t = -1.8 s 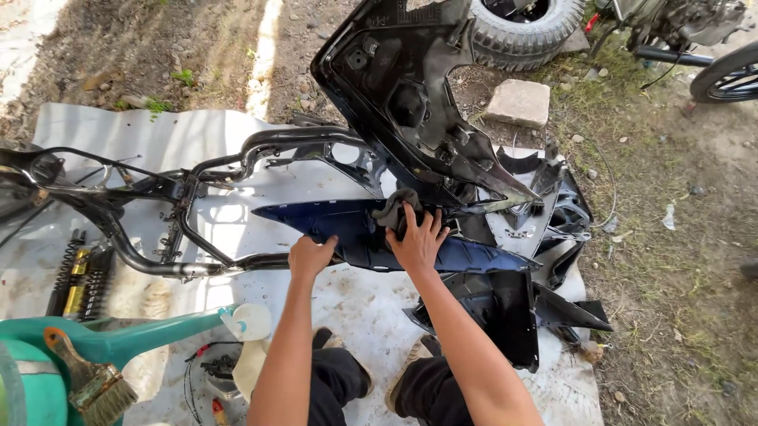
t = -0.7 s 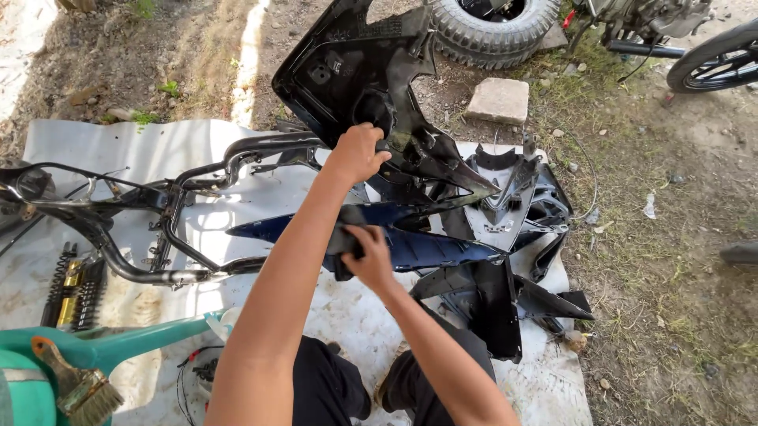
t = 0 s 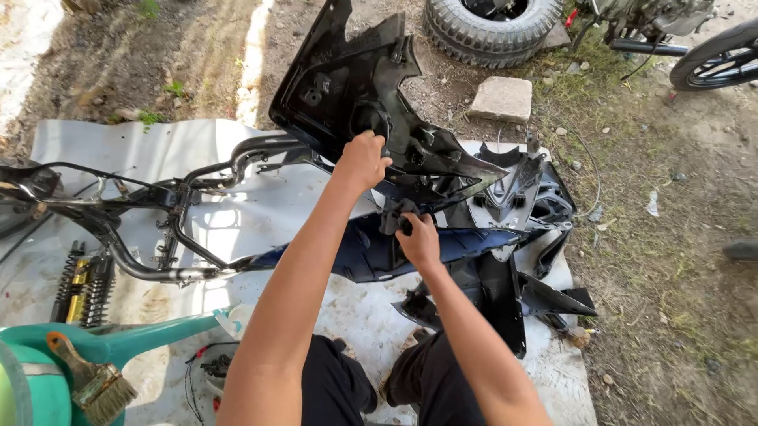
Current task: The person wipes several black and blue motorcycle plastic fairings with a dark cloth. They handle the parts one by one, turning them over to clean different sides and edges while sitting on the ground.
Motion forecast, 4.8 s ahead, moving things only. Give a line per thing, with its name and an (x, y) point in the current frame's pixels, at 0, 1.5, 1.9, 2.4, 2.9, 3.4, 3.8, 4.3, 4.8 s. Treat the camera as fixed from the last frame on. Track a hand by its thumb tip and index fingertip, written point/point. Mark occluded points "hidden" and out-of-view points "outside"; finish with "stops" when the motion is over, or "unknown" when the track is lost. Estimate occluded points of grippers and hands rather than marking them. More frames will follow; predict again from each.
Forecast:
black and blue motorcycle fairing: (405, 151) (422, 148) stops
dark cloth: (397, 221) (383, 222) (377, 274) (394, 216) (406, 237) (421, 240) (422, 223) (409, 224) hidden
left hand: (390, 162)/(378, 152) (408, 161)/(403, 147) (406, 160)/(400, 147) (404, 166)/(404, 146) (399, 164)/(399, 142) stops
right hand: (401, 225)/(408, 209) (367, 227)/(374, 214) (366, 271)/(369, 257) (390, 223)/(392, 205) (408, 231)/(419, 232) (436, 238)/(451, 219) (407, 219)/(441, 211) (409, 227)/(421, 212) (362, 212)/(371, 206)

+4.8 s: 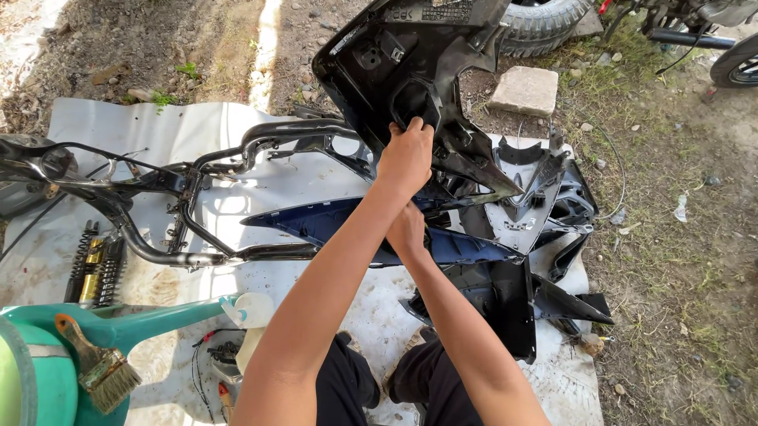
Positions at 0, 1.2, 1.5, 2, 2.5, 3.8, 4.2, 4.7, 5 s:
dark cloth: hidden (407, 236) (416, 234) (406, 238) (409, 240) (414, 268) (438, 263) (441, 277) (455, 279)
right hand: (379, 210)/(387, 204) (419, 206)/(433, 210) (432, 208)/(445, 209) (407, 221)/(420, 203) (405, 223)/(402, 206) (412, 260)/(415, 243) (440, 253)/(440, 236) (447, 266)/(434, 252) (464, 272)/(452, 258)

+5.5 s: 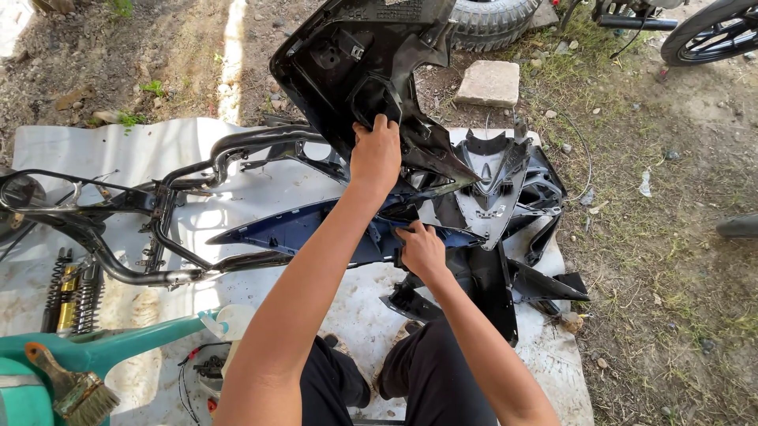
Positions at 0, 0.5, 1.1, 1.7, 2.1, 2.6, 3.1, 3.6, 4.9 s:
black and blue motorcycle fairing: (412, 136) (415, 135) (418, 136) (417, 134) (417, 134) (408, 136) (406, 133) (402, 133) (378, 130)
dark cloth: (406, 260) (439, 262) (437, 266) (444, 251) (468, 264) (383, 233) (364, 246) (346, 258) (393, 240)
left hand: (386, 146)/(384, 130) (388, 151)/(387, 129) (390, 147)/(390, 127) (390, 149)/(390, 127) (391, 143)/(389, 126) (387, 144)/(384, 130) (386, 141)/(386, 130) (377, 147)/(381, 130) (363, 153)/(351, 115)
right hand: (409, 246)/(396, 229) (451, 258)/(445, 239) (446, 247)/(442, 238) (452, 241)/(444, 224) (483, 260)/(478, 245) (391, 217)/(385, 202) (350, 205)/(358, 199) (324, 227)/(333, 214) (431, 201)/(436, 179)

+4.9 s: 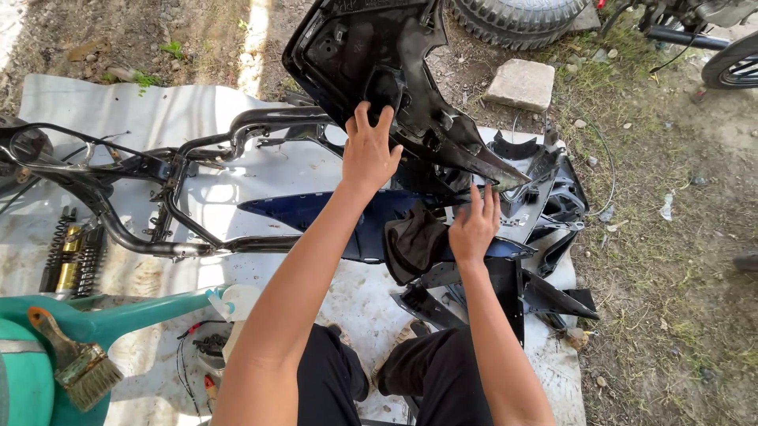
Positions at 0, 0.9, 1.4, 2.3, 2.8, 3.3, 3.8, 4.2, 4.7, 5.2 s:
black and blue motorcycle fairing: (415, 128) (429, 132) (419, 131) (413, 134) (413, 131) (419, 132) (416, 133) stops
dark cloth: (415, 243) (421, 229) (419, 226) (391, 233) (385, 248) (335, 246) (338, 246) (311, 241) (337, 232) (270, 220)
left hand: (398, 150)/(391, 109) (419, 253)/(419, 217) (413, 223)/(423, 206) (382, 220)/(371, 202) (374, 239)/(372, 237) (328, 238)/(337, 211) (326, 234)/(328, 225) (298, 235)/(300, 216) (338, 253)/(337, 227) (266, 223)/(254, 200)
right hand: (459, 206)/(467, 185) (434, 220)/(444, 191) (437, 225)/(433, 189) (441, 228)/(429, 190) (443, 226)/(429, 188) (414, 223)/(429, 190) (408, 228)/(428, 189) stops

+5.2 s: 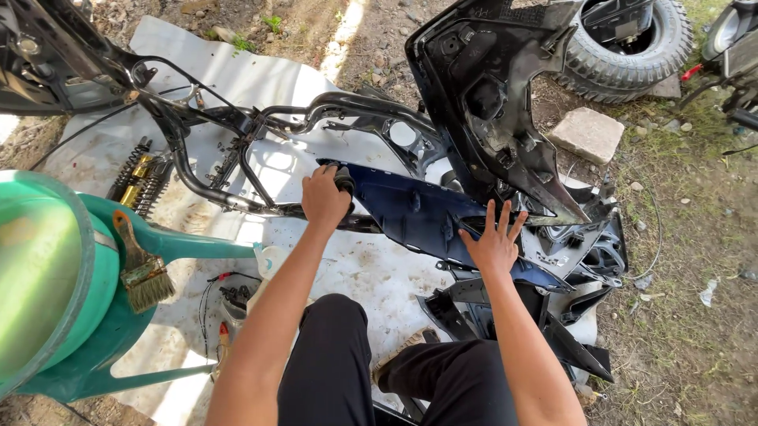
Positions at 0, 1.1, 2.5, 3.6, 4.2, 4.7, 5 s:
black and blue motorcycle fairing: (497, 141) (495, 141) (508, 140) (505, 141) (502, 136) (517, 138) (541, 125)
dark cloth: (342, 189) (478, 228) (526, 226) (517, 233) (424, 238) (429, 234) (414, 198)
left hand: (339, 190)/(334, 166) (476, 218)/(475, 205) (524, 240)/(525, 215) (512, 231)/(517, 210) (421, 228)/(394, 222) (427, 227)/(409, 212) (416, 196)/(403, 177)
right hand: (461, 234)/(493, 200) (480, 238)/(524, 207) (556, 230)/(537, 219) (558, 229)/(539, 217) (551, 222)/(561, 223) (548, 215)/(562, 198) (546, 198)/(548, 196)

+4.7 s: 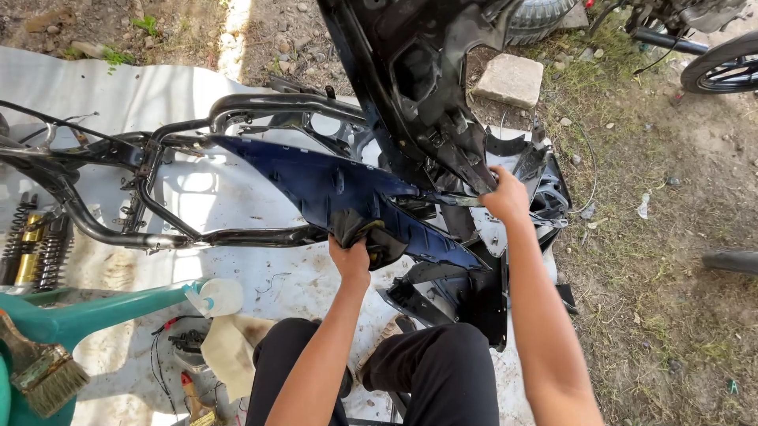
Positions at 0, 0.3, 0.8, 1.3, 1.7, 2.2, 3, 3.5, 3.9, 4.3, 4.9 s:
black and blue motorcycle fairing: (432, 118) (451, 100) (473, 171) (475, 194) (472, 202) (459, 214) (441, 209) (441, 209) (439, 210) (438, 210) (448, 210)
dark cloth: (368, 238) (341, 207) (356, 105) (397, 99) (400, 174) (393, 176) (345, 240) (347, 254) (354, 261) (346, 261) (341, 269)
left hand: (364, 232)/(343, 220) (342, 205)/(323, 187) (350, 90)/(353, 58) (386, 92)/(404, 46) (391, 169)/(406, 154) (385, 191)/(392, 163) (342, 234)/(347, 218) (360, 252)/(353, 221) (366, 260)/(359, 238) (358, 247)/(357, 231) (349, 239)/(347, 237)
right hand: (481, 190)/(490, 169) (476, 172)/(478, 169) (463, 202)/(456, 196) (478, 222)/(470, 215) (472, 227)/(468, 223) (464, 233)/(460, 224) (458, 231)/(461, 229) (456, 232)/(460, 229) (459, 235)/(459, 228) (456, 234)/(457, 227) (462, 231)/(469, 224)

